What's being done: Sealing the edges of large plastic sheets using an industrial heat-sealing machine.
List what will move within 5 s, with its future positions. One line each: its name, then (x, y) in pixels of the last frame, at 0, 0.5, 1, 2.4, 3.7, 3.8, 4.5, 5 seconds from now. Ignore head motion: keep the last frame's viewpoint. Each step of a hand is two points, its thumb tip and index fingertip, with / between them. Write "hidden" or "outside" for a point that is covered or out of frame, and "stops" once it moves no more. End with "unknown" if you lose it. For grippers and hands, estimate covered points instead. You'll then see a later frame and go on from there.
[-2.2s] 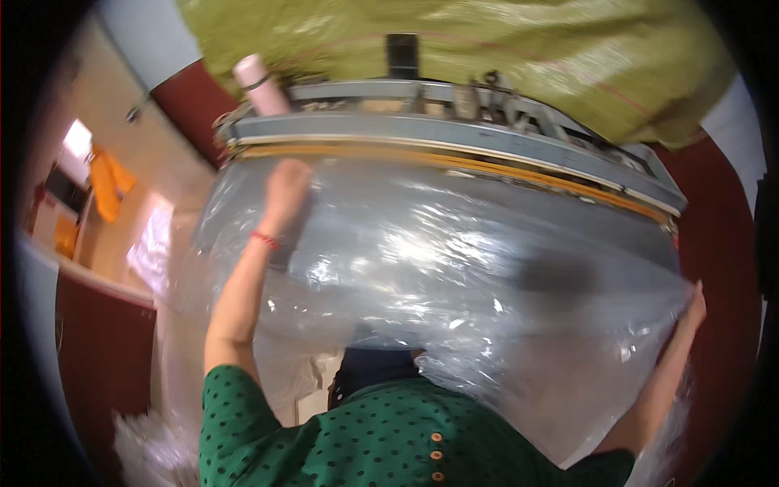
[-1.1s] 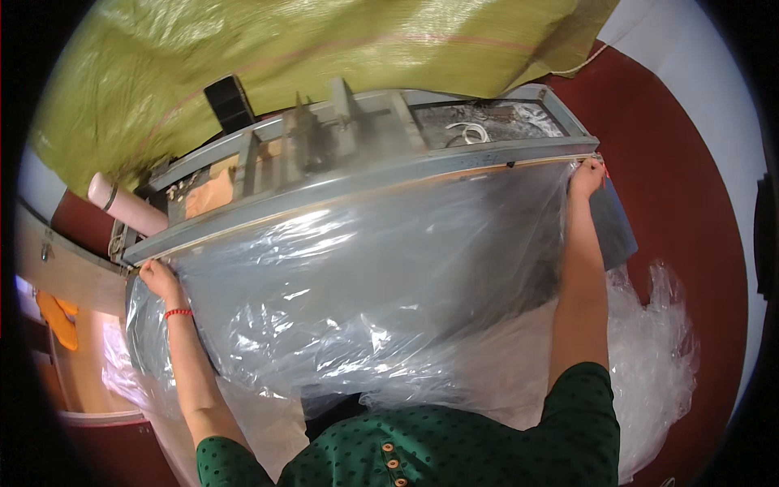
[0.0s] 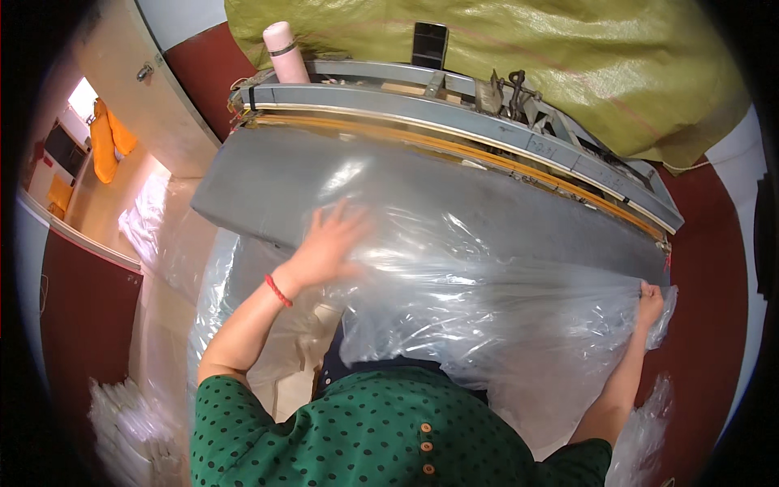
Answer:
large clear plastic sheet: (475, 304) (452, 306) (485, 291) (458, 262) (537, 311) (538, 313) (586, 422) (427, 409)
left hand: (361, 259)/(367, 221) (310, 221)/(310, 211) (358, 194)/(353, 196) (305, 121)/(305, 127) (403, 316)/(408, 306) (422, 326)/(427, 315) (445, 318)/(453, 307) (244, 261)/(239, 251)
right hand: (645, 280)/(647, 288) (650, 284)/(651, 295) (650, 283)/(651, 294) (640, 228)/(637, 231) (605, 419)/(608, 417) (601, 427)/(604, 425) outside (652, 358)/(662, 356)

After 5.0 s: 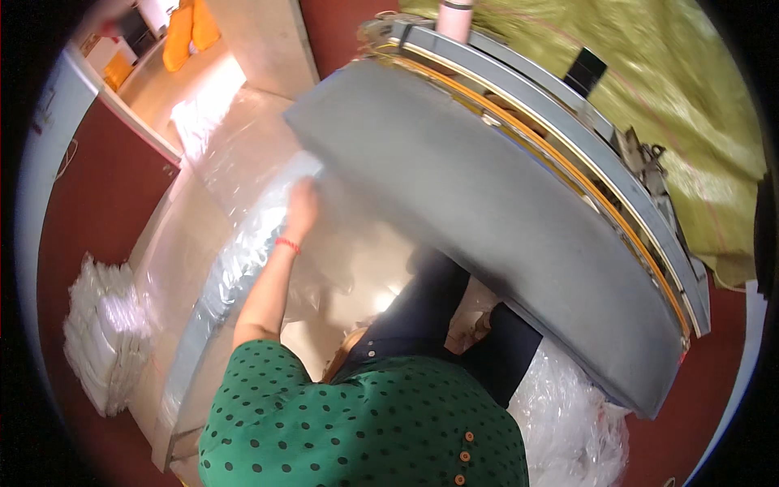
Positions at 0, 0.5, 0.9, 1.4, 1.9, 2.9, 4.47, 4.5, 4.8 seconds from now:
large clear plastic sheet: (256, 231) (269, 216) (314, 249) (329, 256) (339, 258) (460, 305) (475, 250) (480, 254) (566, 288)
left hand: (315, 195)/(313, 182) (259, 230)/(256, 230) (431, 326)/(441, 323) (440, 340)/(438, 339) (455, 327)/(454, 314) (525, 311)/(524, 309) (415, 114)/(418, 99) (425, 119)/(430, 103) (412, 104)/(403, 85)
right hand: (632, 436)/(639, 438) (668, 359)/(682, 353) (435, 312)/(442, 268) (449, 320)/(448, 289) (480, 335)/(484, 326) (547, 358)/(567, 330) (640, 391)/(642, 393) (641, 393)/(643, 394) (717, 358)/(727, 351)

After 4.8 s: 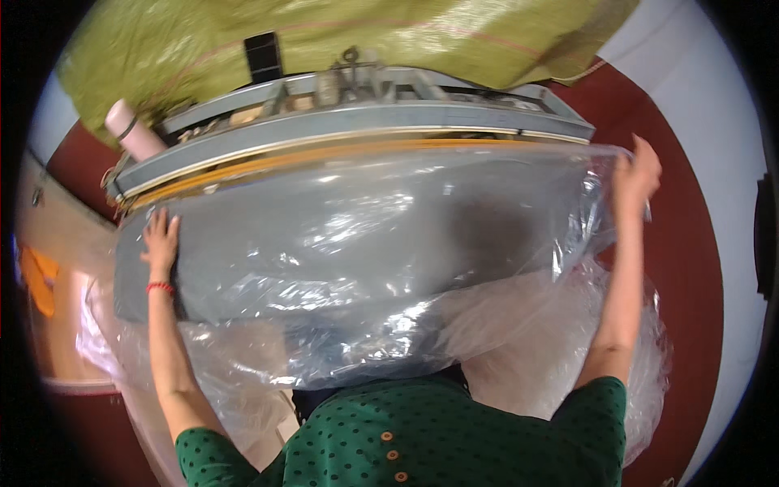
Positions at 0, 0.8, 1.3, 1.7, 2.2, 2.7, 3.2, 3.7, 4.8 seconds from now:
large clear plastic sheet: (377, 262) (349, 275) (349, 276) (279, 306) (202, 372) (192, 385) (208, 405) (458, 304) (446, 282)
left hand: (176, 222)/(163, 211) (115, 281)/(111, 284) (143, 252)/(133, 240) (158, 367)/(142, 362) outside (165, 436)/(170, 428) (72, 313)/(83, 309) (306, 302)/(300, 295) (331, 228)/(323, 234)
right hand: (631, 154)/(638, 138) (562, 209)/(581, 197) (539, 191)/(564, 176) (557, 167)/(571, 154) (504, 135)/(519, 120) (406, 180)/(401, 170) (347, 378)/(348, 372) (666, 229)/(665, 228) (578, 221)/(584, 213)

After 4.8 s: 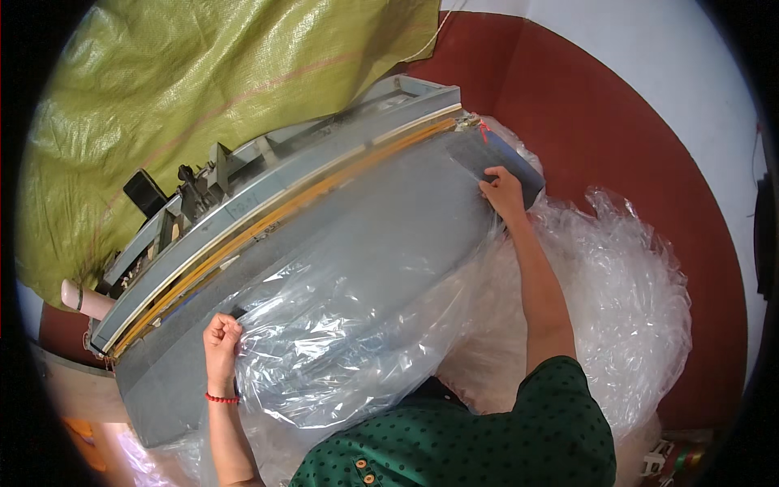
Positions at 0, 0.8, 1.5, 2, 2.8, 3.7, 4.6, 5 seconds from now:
large clear plastic sheet: (359, 323) (352, 318) (240, 398) (250, 392) (226, 377) (278, 372) (301, 320) (300, 312)
left hand: (238, 323)/(236, 330) (241, 324)/(239, 330) (118, 447)/(116, 444) (171, 441)/(155, 427) (87, 394)/(73, 387) (160, 384)/(154, 378) (125, 348)/(130, 352) (123, 349)/(126, 353)
right hand: (484, 186)/(488, 174) (448, 156)/(456, 158) (459, 147)/(463, 147) (475, 147)/(481, 147) (476, 146)/(482, 147) (515, 137)/(512, 138) (449, 126)/(450, 128) (450, 121)/(453, 124)

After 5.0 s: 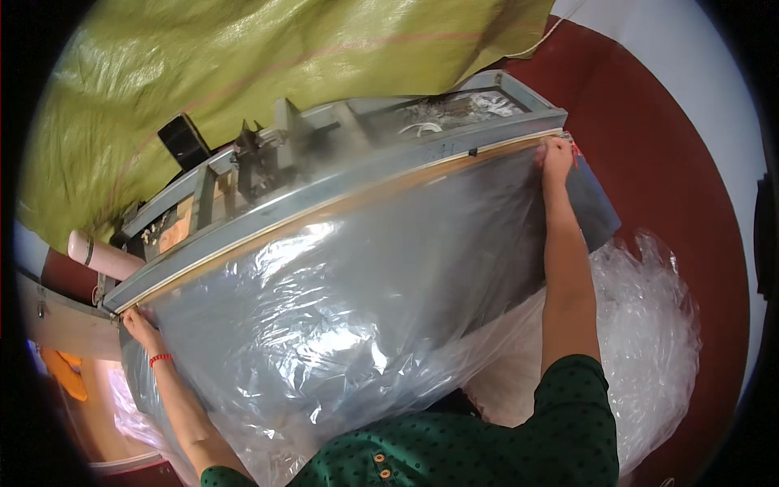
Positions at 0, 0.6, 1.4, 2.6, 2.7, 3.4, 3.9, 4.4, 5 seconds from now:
large clear plastic sheet: (353, 310) (323, 338) (272, 438) (359, 383) (366, 378) (444, 339) (457, 332) (354, 392) (327, 354)
left hand: (134, 302)/(137, 307) (144, 317)/(149, 328) (186, 421)/(181, 420) (138, 353)/(126, 337) (138, 336)/(128, 326) (446, 303)/(444, 300) (556, 273)/(552, 270) (161, 441)/(159, 429) (176, 380)/(167, 376)
right hand: (546, 136)/(548, 140) (574, 151)/(570, 149) (264, 357)/(272, 352) (602, 196)/(606, 198) (605, 198)/(610, 201) (596, 192)/(598, 195) (596, 192)/(596, 193) (597, 186)/(603, 185) (600, 185)/(604, 188)

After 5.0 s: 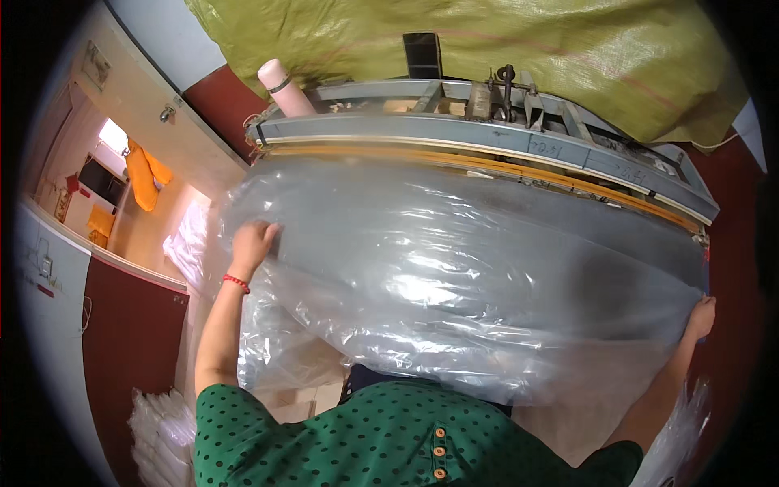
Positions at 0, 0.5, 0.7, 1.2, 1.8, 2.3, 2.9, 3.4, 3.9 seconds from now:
large clear plastic sheet: (450, 286) (466, 288) (465, 290) (490, 275) (493, 267) (453, 268) (392, 291) (408, 321) (487, 328)
left hand: (280, 232)/(272, 225) (359, 229)/(356, 205) (357, 196)/(356, 183) (297, 153)/(304, 156) (288, 150)/(289, 159) (288, 168)/(291, 166) (267, 299)/(274, 300) (178, 206)/(177, 203) (256, 193)/(249, 184)
right hand: (706, 292)/(706, 297) (710, 292)/(710, 296) (728, 311)/(725, 309) (725, 273)/(720, 271) (684, 223)/(685, 230) (655, 169)/(659, 164) (514, 185)/(518, 188) (717, 330)/(716, 334) (700, 302)/(702, 307)

